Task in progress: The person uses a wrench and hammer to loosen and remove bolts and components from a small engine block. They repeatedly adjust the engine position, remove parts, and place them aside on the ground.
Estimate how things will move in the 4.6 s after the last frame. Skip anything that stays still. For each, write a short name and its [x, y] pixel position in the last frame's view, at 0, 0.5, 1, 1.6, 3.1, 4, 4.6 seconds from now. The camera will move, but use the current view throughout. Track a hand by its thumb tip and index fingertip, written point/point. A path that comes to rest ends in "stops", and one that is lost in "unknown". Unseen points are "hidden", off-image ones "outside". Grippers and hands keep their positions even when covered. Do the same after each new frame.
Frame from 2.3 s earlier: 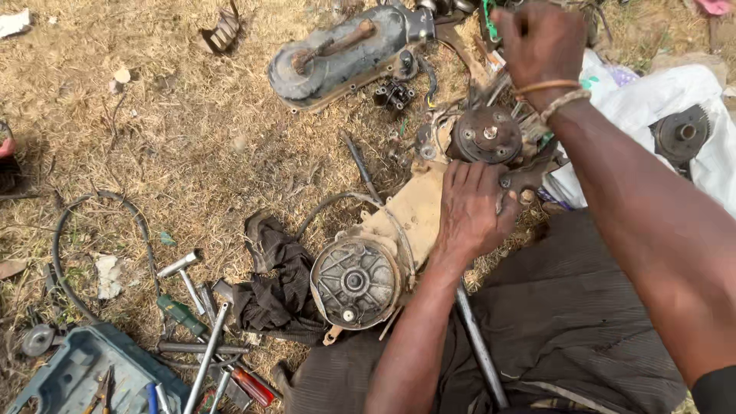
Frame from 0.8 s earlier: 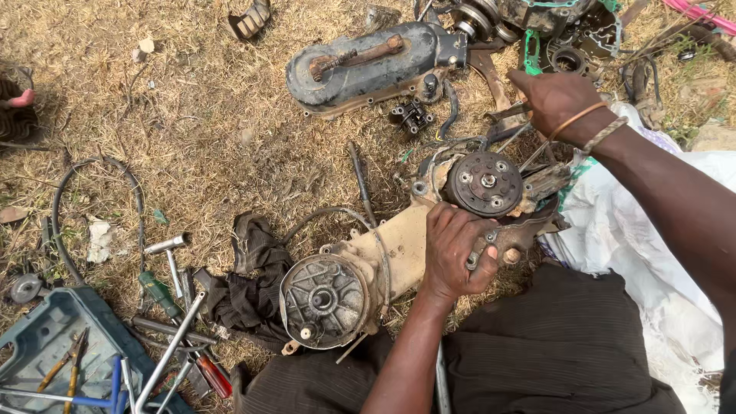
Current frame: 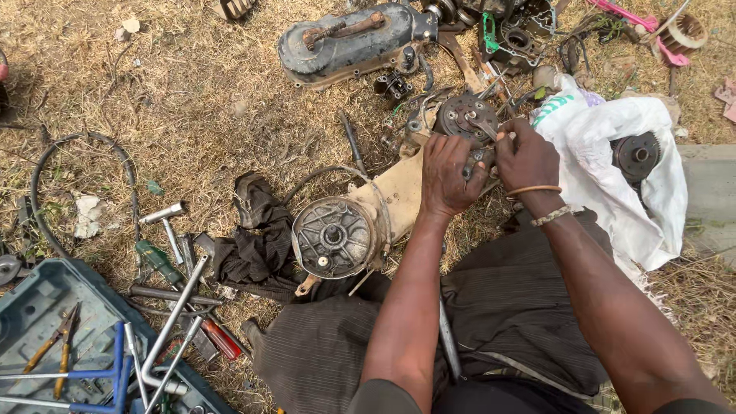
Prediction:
metal open-ended wrench: [495, 135] [496, 128] [492, 127] [493, 132] [482, 95] [466, 100] [474, 97]
left hand: [481, 163]/[474, 148] [489, 165]/[480, 146] [484, 166]/[476, 149] [485, 166]/[475, 152] [481, 169]/[475, 152] [485, 177]/[482, 162] [429, 98]/[438, 111]
right hand: [500, 132]/[505, 133] [498, 125]/[504, 119] [480, 119]/[493, 123] [491, 119]/[508, 131] [477, 19]/[481, 50] [412, 39]/[439, 56] [435, 31]/[443, 58]

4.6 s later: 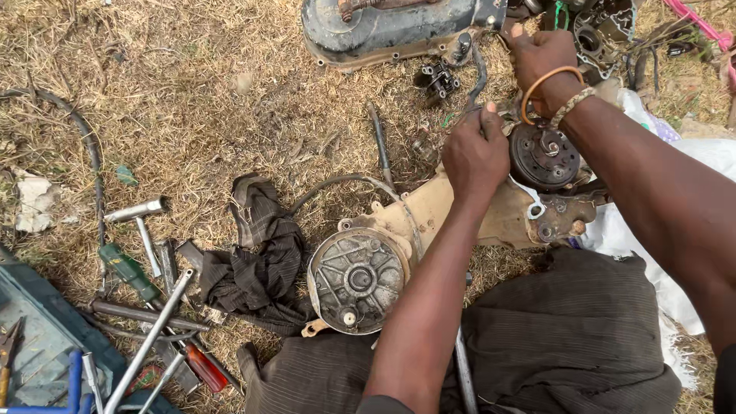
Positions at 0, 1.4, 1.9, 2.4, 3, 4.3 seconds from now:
metal open-ended wrench: [538, 113] [599, 115] [551, 110] [523, 111] [537, 93] [555, 103]
left hand: [489, 109]/[492, 125] [487, 141]/[485, 141] [495, 158]/[488, 146] [502, 161]/[494, 156] [552, 136]/[487, 113] [564, 132]/[503, 110]
right hand: [508, 20]/[509, 57] [631, 77]/[627, 101] [565, 68]/[563, 85] [519, 38]/[509, 65] [552, 33]/[517, 60] [574, 24]/[549, 58]

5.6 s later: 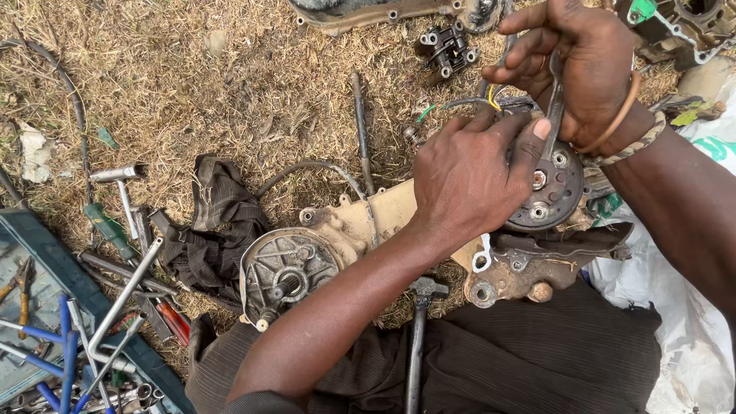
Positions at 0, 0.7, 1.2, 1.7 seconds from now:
metal open-ended wrench: [554, 109] [568, 148] [579, 179] [582, 209]
left hand: [544, 131]/[522, 118] [518, 123]/[494, 137] [543, 112]/[511, 93] [543, 100]/[510, 89]
right hand: outside/[511, 26] [383, 57]/[405, 81] [602, 199]/[599, 176] [570, 210]/[586, 200]

